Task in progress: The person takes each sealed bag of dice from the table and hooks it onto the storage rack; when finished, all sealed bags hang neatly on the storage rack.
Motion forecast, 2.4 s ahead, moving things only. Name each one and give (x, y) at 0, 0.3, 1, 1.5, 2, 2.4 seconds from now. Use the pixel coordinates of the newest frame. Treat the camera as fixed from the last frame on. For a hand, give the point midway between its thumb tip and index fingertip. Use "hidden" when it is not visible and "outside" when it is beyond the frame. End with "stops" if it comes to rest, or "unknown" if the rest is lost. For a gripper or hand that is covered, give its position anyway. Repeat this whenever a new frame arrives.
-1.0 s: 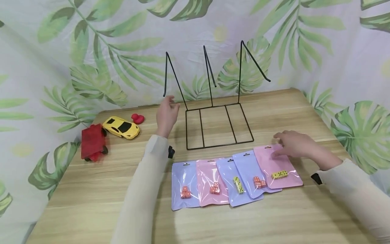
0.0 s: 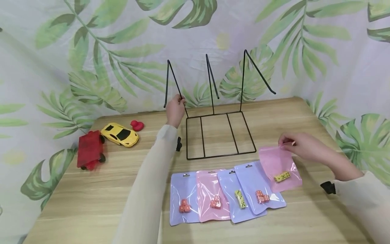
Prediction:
pink bag of yellow dice: (280, 169) (274, 133) (270, 114) (258, 96) (250, 81) hidden
right hand: (271, 146) (282, 117) (272, 90) (256, 74) (250, 58) unknown

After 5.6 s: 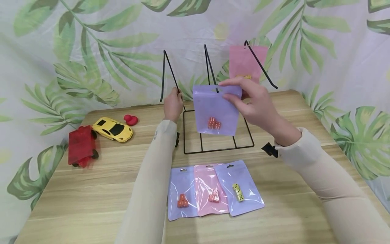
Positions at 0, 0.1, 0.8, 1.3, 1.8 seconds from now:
purple bag of red dice: (216, 110) (216, 109) (206, 80) (202, 70) (205, 67)
right hand: (216, 93) (214, 91) (205, 64) (202, 53) (207, 54)

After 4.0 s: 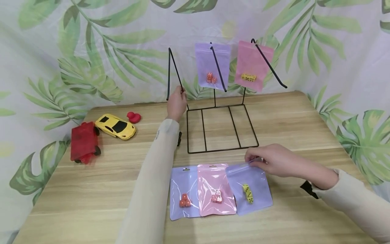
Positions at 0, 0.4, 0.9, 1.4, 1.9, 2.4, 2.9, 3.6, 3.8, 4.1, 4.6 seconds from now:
purple bag of yellow dice: (249, 189) (255, 152) (279, 110) (273, 102) (265, 88) (259, 75) (256, 69) (261, 71) stops
right hand: (241, 163) (259, 136) (288, 89) (278, 80) (269, 66) (263, 55) (264, 56) (250, 123) (233, 145) (215, 165) (214, 170)

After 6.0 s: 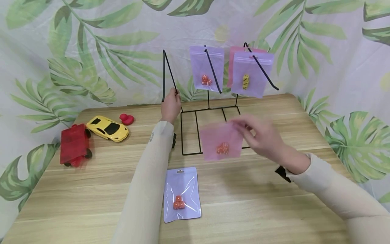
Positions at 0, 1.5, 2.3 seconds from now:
pink bag of red dice: (222, 141) (207, 88) hidden
right hand: (225, 125) (210, 67) unknown

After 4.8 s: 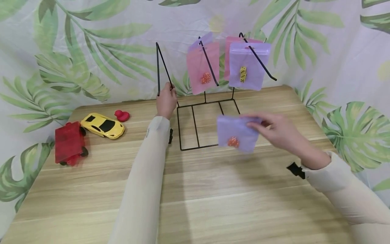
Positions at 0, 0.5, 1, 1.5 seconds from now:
purple bag of red dice: (238, 134) (264, 106) (256, 93) hidden
right hand: (238, 122) (273, 86) (265, 73) unknown

